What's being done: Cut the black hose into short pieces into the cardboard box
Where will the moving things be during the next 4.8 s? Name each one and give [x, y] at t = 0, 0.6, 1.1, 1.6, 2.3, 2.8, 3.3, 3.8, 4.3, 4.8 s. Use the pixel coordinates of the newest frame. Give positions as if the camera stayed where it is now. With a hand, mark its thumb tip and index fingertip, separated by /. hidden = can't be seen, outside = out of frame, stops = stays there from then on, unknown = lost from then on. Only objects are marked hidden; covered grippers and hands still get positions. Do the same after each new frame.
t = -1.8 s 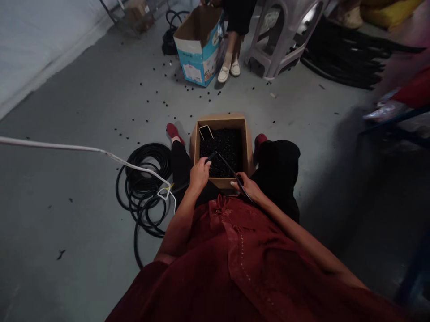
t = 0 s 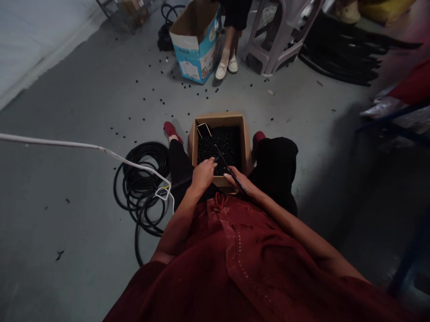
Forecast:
left hand: [215, 164]/[214, 159] [216, 166]/[216, 160] [211, 170]/[210, 169] [207, 170]/[206, 170] [204, 164]/[203, 167] [208, 164]/[206, 166] [209, 165]/[207, 166] [211, 167]/[209, 168] stops
right hand: [222, 176]/[224, 169] [226, 177]/[227, 176] [231, 174]/[232, 175] [231, 174]/[233, 177] [227, 179]/[229, 174] [225, 175]/[224, 175] [224, 174]/[224, 175] [224, 172]/[225, 172] [227, 171]/[228, 172] [228, 174]/[229, 175]

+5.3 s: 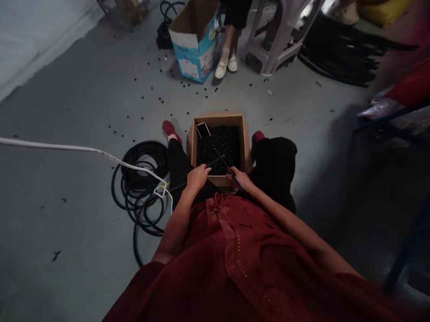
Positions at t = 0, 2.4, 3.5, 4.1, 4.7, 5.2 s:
black hose: [141, 179] [154, 122] [155, 126] [155, 130] [156, 127] [156, 126]
black-handled scissors: [229, 168] [240, 144] [213, 108] [207, 113] stops
brown cardboard box: [219, 148] [211, 139] [199, 112] stops
left hand: [210, 169]/[207, 170] [202, 110]/[201, 112] [192, 104]/[195, 106] stops
right hand: [228, 176]/[228, 176] [237, 146]/[240, 146] [208, 112]/[210, 113] [202, 116]/[204, 120] stops

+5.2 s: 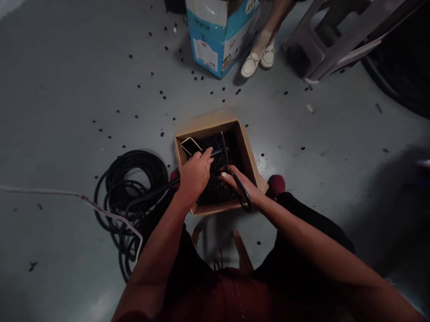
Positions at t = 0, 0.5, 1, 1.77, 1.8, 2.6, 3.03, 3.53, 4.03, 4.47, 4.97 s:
black-handled scissors: [228, 166] [231, 167] [228, 168] [224, 180] [224, 180] [228, 166] [226, 171] [229, 169] [231, 168] [229, 171] [229, 175]
left hand: [210, 159]/[211, 149] [213, 164]/[214, 156] [211, 165]/[211, 157] [205, 171]/[207, 170] [206, 171]/[207, 170] [203, 157]/[202, 158] [208, 158]/[207, 160] [213, 162]/[212, 162] [214, 162]/[213, 163] [213, 165]/[210, 166] [211, 169]/[208, 170]
right hand: [220, 175]/[219, 172] [222, 172]/[221, 171] [224, 178]/[224, 177] [218, 187]/[224, 190] [218, 186]/[224, 190] [223, 175]/[220, 169] [220, 180]/[218, 173] [222, 177]/[226, 175] [224, 175]/[228, 176] [223, 178]/[230, 179] unknown

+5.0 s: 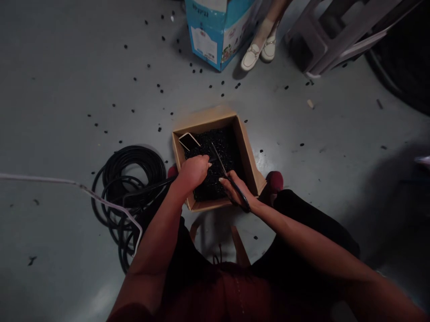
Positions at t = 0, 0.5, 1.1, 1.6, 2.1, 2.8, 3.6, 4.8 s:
black-handled scissors: [227, 170] [227, 173] [244, 150] [252, 146] [235, 163] stops
left hand: [208, 164]/[206, 165] [207, 165]/[206, 165] [222, 168]/[224, 164] [219, 157]/[221, 154] [210, 149]/[210, 146] [211, 151]/[209, 151] [210, 152]/[209, 152] [214, 156]/[212, 156]

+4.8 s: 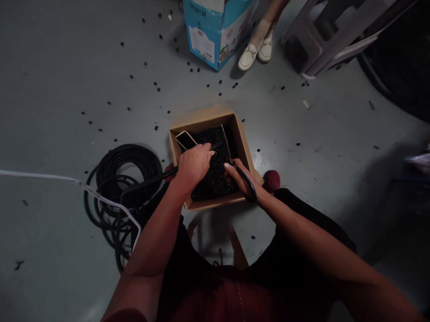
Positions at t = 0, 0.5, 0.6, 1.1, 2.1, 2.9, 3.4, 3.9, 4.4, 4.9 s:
left hand: [211, 153]/[209, 153] [208, 150]/[208, 150] [208, 150]/[208, 150] [210, 151]/[210, 151] [204, 159]/[201, 159] [204, 147]/[206, 145] [209, 149]/[210, 147] [210, 150]/[210, 148] [211, 153]/[212, 154] [213, 155]/[213, 154]

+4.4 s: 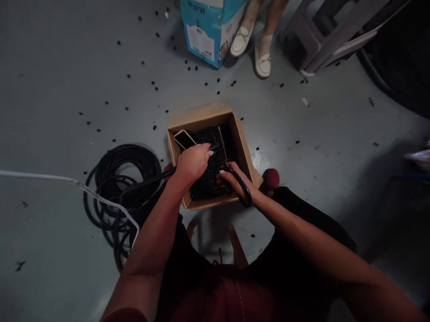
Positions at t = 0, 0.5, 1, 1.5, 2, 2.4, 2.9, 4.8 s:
black-handled scissors: [226, 162] [228, 159] [228, 161] [228, 162] [224, 170] [230, 160] [230, 160] [227, 162]
left hand: [209, 152]/[209, 152] [211, 153]/[211, 153] [201, 157]/[197, 158] [204, 157]/[201, 158] [195, 159]/[193, 160] [197, 145]/[196, 144] [204, 144]/[203, 145] [206, 153]/[201, 155]

